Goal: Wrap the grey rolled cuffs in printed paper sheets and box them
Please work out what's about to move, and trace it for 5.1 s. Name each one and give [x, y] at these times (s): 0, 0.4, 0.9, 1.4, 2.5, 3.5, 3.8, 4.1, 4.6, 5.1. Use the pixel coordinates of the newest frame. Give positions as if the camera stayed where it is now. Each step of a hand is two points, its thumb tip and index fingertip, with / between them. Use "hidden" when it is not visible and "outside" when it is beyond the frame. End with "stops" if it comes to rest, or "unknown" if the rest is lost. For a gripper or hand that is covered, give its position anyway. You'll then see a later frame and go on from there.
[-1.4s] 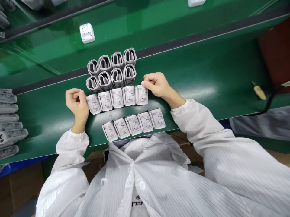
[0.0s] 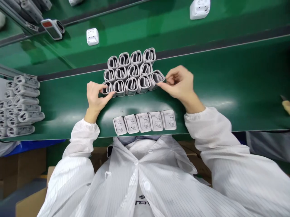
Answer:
grey rolled cuff with printed diagram: [120, 126] [120, 126] [117, 114] [114, 107] [114, 106] [114, 106] [114, 106] [114, 106] [114, 107] [121, 115]
grey rolled cuff with printed diagram: [131, 124] [131, 124] [129, 111] [126, 106] [126, 106] [126, 105] [126, 105] [126, 106] [126, 106] [132, 113]
pair of grey rolled cuffs with printed diagrams: [150, 122] [150, 122] [146, 109] [144, 106] [144, 105] [144, 105] [144, 105] [144, 106] [144, 105] [150, 107]
grey rolled cuff with printed diagram: [169, 120] [169, 120] [164, 107] hidden [161, 107] [161, 106] [161, 106] [162, 107] [161, 107] [167, 107]
left hand: [116, 91]/[103, 92] [113, 126]/[113, 116] [116, 110]/[110, 110] [112, 100]/[107, 102] [112, 97]/[106, 102] [112, 98]/[105, 101] [112, 98]/[105, 101] [112, 98]/[105, 101] [113, 98]/[105, 102] [118, 112]/[113, 111]
right hand: [154, 85]/[166, 83] [167, 114]/[172, 110] [160, 100]/[166, 100] unknown

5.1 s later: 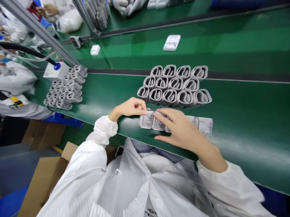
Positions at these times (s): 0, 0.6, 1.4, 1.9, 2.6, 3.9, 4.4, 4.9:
grey rolled cuff with printed diagram: [146, 119] [82, 115] [73, 99] [73, 99] [72, 99] [69, 96] [71, 102] [71, 102]
grey rolled cuff with printed diagram: [159, 121] [159, 124] [157, 122] [157, 122] [157, 122] [157, 122] [154, 117] [152, 111]
pair of grey rolled cuffs with printed diagrams: [182, 122] [183, 125] [179, 125] [179, 125] [179, 125] [179, 125] [175, 121] [171, 117]
grey rolled cuff with printed diagram: [205, 128] [205, 128] [205, 128] [205, 128] [205, 128] [205, 128] [199, 125] [194, 122]
left hand: [149, 115]/[142, 113] [83, 116]/[81, 119] [77, 101]/[67, 96] [78, 104]/[65, 96] [77, 98]/[59, 98] [76, 96]/[67, 90] [152, 127]/[156, 108] [149, 119]/[152, 103]
right hand: [157, 132]/[154, 117] [154, 129]/[154, 113] [223, 133]/[231, 126] [224, 132]/[232, 126] [222, 134]/[232, 125] [217, 133]/[226, 123] [195, 135]/[195, 117] [187, 132]/[191, 117]

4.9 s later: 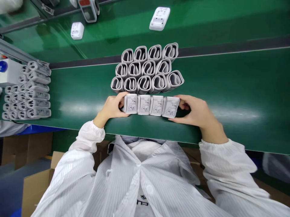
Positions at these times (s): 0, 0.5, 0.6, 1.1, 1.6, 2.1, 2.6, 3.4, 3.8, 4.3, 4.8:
grey rolled cuff with printed diagram: [131, 104] [130, 103] [130, 103] [130, 103] [130, 102] [130, 102] [129, 102] [131, 101] [131, 101] [134, 109] [113, 112]
pair of grey rolled cuffs with printed diagrams: [150, 105] [152, 103] [152, 103] [152, 103] [151, 103] [151, 102] [151, 103] [150, 102] [149, 102] [150, 109] [128, 109]
grey rolled cuff with printed diagram: [171, 107] [177, 105] [176, 105] [177, 105] [177, 105] [177, 104] [177, 104] [175, 104] [175, 104] [174, 110] [170, 122]
left hand: [130, 112]/[130, 95] [129, 111]/[129, 94] [128, 111]/[129, 94] [129, 110]/[129, 94] [130, 110]/[129, 93] [129, 110]/[128, 92] [129, 111]/[126, 93] [129, 110]/[127, 92] [129, 110]/[127, 91] [136, 126]/[138, 105] [138, 111]/[137, 102]
right hand: [167, 117]/[168, 101] [170, 114]/[174, 96] [170, 115]/[175, 96] [170, 114]/[176, 96] [169, 115]/[176, 96] [171, 114]/[178, 97] [168, 116]/[176, 95] [168, 115]/[175, 95] [167, 115]/[175, 96] [163, 123]/[170, 102] [162, 125]/[162, 115]

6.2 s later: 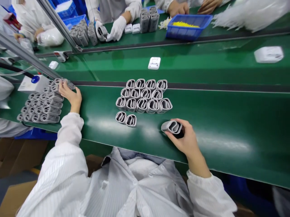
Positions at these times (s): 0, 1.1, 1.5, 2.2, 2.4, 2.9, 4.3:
pair of grey rolled cuffs with printed diagrams: [126, 119] [138, 121] stops
grey rolled cuff with printed diagram: [172, 127] [156, 125] stops
left hand: [81, 84]/[68, 83] [139, 126]/[129, 109] [139, 124]/[130, 110] [141, 132]/[130, 109] stops
right hand: [166, 130]/[173, 118] [163, 124]/[158, 111] [145, 133]/[161, 110] [146, 132]/[162, 111] [146, 132]/[162, 111] [145, 133]/[161, 111] [146, 133]/[160, 112]

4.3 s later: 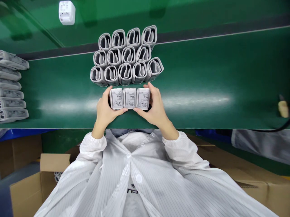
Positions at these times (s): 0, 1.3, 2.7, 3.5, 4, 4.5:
row of five grey rolled cuffs: [125, 74] [125, 74] [125, 74] [135, 57] [138, 41] outside
bunch of eight grey rolled cuffs: [124, 48] [124, 48] [119, 50] [148, 26] [147, 6] outside
pair of grey rolled cuffs with printed diagrams: [123, 98] [123, 98] [111, 90] [128, 74] [127, 54] [114, 7]
grey rolled cuff with printed diagram: [143, 98] [143, 98] [130, 88] [147, 65] [144, 44] [135, 7]
left hand: [128, 110]/[111, 86] [128, 111]/[110, 86] [111, 96]/[95, 90] [126, 65]/[112, 36] [135, 70]/[123, 37] [120, 22]/outside
right hand: [133, 110]/[146, 82] [133, 110]/[146, 81] [125, 62]/[121, 42] [159, 53]/[165, 40] [147, 55]/[168, 24] [149, 26]/outside

